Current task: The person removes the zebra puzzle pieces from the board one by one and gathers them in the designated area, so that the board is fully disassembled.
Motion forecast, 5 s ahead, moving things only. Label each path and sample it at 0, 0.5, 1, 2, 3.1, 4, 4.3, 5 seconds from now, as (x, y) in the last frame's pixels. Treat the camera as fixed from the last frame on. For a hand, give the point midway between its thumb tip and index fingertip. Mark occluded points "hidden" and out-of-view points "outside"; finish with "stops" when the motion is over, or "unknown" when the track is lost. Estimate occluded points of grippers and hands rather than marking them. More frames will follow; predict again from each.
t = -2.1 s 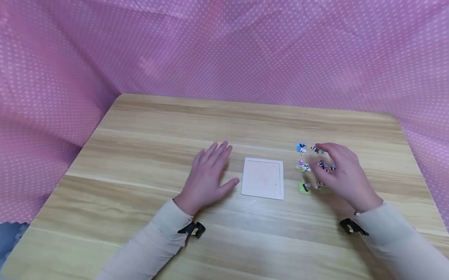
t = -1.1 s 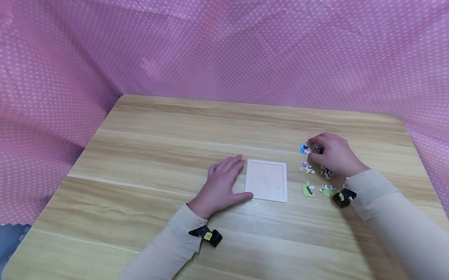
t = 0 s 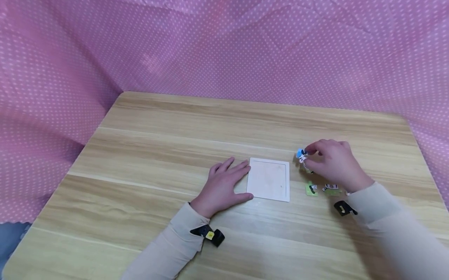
blue corner puzzle piece with zebra ear: (301, 156) (280, 162) (263, 164) (256, 166) stops
puzzle piece with zebra mane and sky: (325, 150) (325, 150) (325, 150) (325, 150) (325, 150) (327, 150) (322, 149) (308, 155)
right hand: (301, 157) (280, 163) (263, 165) (256, 166) (318, 153) (323, 152) (321, 153) (308, 158)

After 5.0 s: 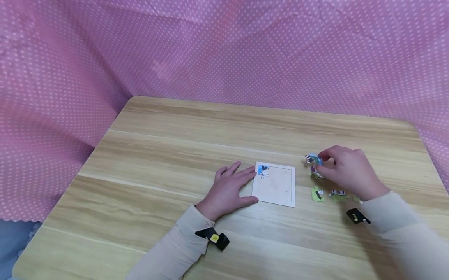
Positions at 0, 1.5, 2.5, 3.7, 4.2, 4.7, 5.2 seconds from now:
puzzle piece with zebra mane and sky: (314, 159) (273, 172) stops
corner puzzle piece with sky and green bush: (349, 158) (349, 158) (349, 158) (349, 158) (349, 158) (344, 158) (322, 163)
right hand: (314, 163) (274, 174) (295, 164) (342, 156) (348, 158) (342, 159) (322, 164)

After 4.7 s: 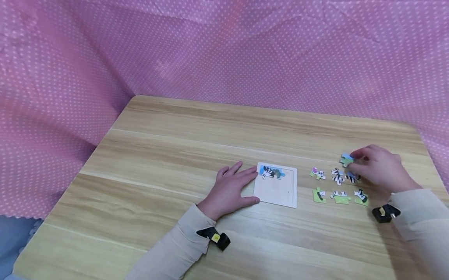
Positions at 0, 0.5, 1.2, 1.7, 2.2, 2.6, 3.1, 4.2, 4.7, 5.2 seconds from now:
corner puzzle piece with sky and green bush: (346, 159) (325, 164) (295, 170) (290, 173) (288, 174) (288, 173) (288, 174) hidden (287, 174) (289, 177)
right hand: (344, 160) (324, 166) (296, 171) (287, 175) (282, 174) (279, 176) (279, 178) (270, 178) (275, 178) (278, 179)

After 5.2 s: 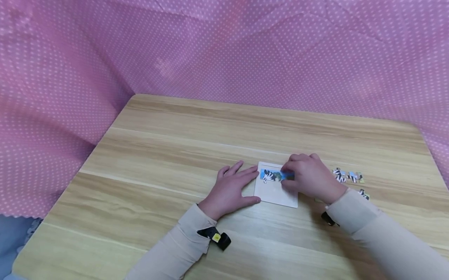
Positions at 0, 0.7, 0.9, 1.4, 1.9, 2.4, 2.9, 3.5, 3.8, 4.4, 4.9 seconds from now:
puzzle piece with pink zebra muzzle: hidden hidden hidden hidden hidden (319, 172) (319, 172) (314, 172) (304, 173) (280, 177) (267, 179)
right hand: (278, 178) (278, 183) (279, 183) (279, 174) (287, 167) (309, 170) (318, 176) (314, 176) (304, 176) (280, 180) (268, 180)

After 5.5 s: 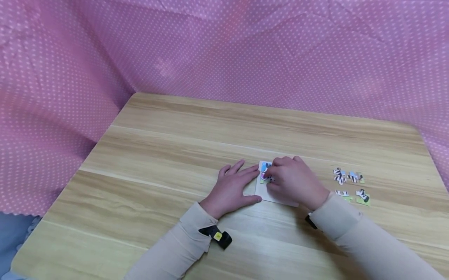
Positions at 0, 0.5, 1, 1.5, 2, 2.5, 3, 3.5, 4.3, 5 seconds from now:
puzzle piece with striped zebra body: (340, 176) (340, 176) (340, 176) (340, 176) (340, 176) (340, 176) (340, 176) (341, 176) (341, 176) (317, 169)
right hand: (263, 181) (263, 181) (274, 173) (277, 171) (264, 179) (263, 180) (278, 176) (313, 167) (339, 177) (317, 171)

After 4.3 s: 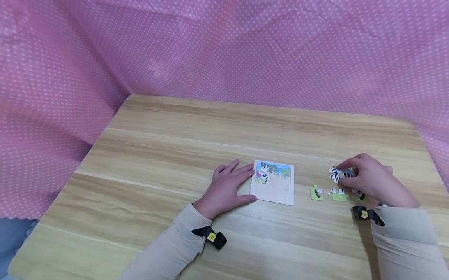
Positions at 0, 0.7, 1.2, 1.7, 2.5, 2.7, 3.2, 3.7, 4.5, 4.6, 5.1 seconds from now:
puzzle piece with striped zebra body: (336, 174) (311, 168) (282, 174) (273, 178) stops
right hand: (334, 176) (311, 170) (284, 176) (274, 178) (269, 179) (270, 179) (304, 175) (336, 168) (350, 176) stops

